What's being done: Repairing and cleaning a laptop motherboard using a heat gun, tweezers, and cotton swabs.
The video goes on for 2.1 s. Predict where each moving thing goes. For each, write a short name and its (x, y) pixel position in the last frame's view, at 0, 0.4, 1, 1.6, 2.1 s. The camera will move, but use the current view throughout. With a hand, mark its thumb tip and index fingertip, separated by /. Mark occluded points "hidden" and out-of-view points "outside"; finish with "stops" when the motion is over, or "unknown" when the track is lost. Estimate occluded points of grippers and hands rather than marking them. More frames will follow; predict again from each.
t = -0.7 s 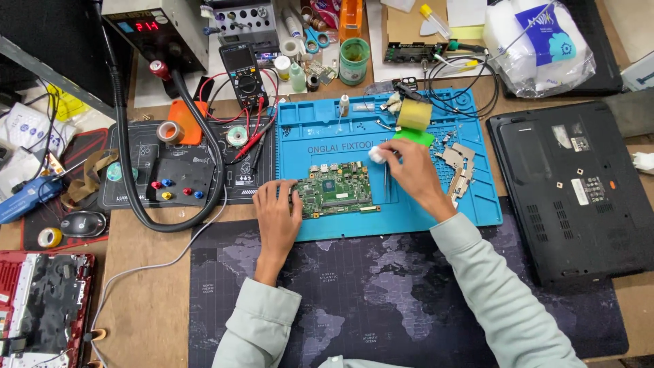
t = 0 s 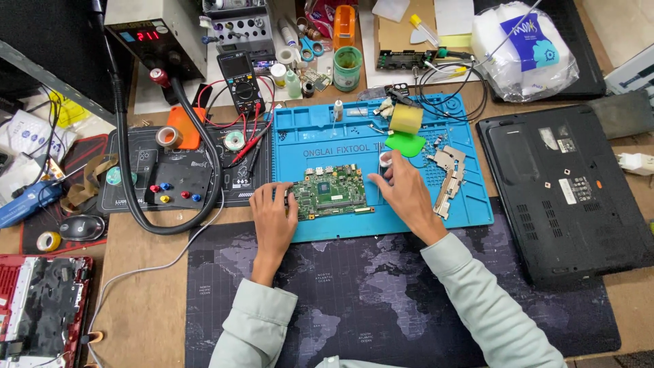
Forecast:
white cotton wad: (385, 159) (392, 162) (411, 175) (408, 175) (363, 193)
metal tweezers: (380, 183) (380, 183) (364, 180) (345, 177) (307, 193)
left hand: (288, 193)/(291, 187) (314, 191)/(319, 189) (381, 181)/(383, 151) (353, 187)/(348, 166) (320, 198)/(317, 192)
right hand: (370, 177)/(384, 162) (393, 165)/(397, 164) (412, 176)/(415, 182) (412, 178)/(415, 181) (365, 200)/(371, 199)

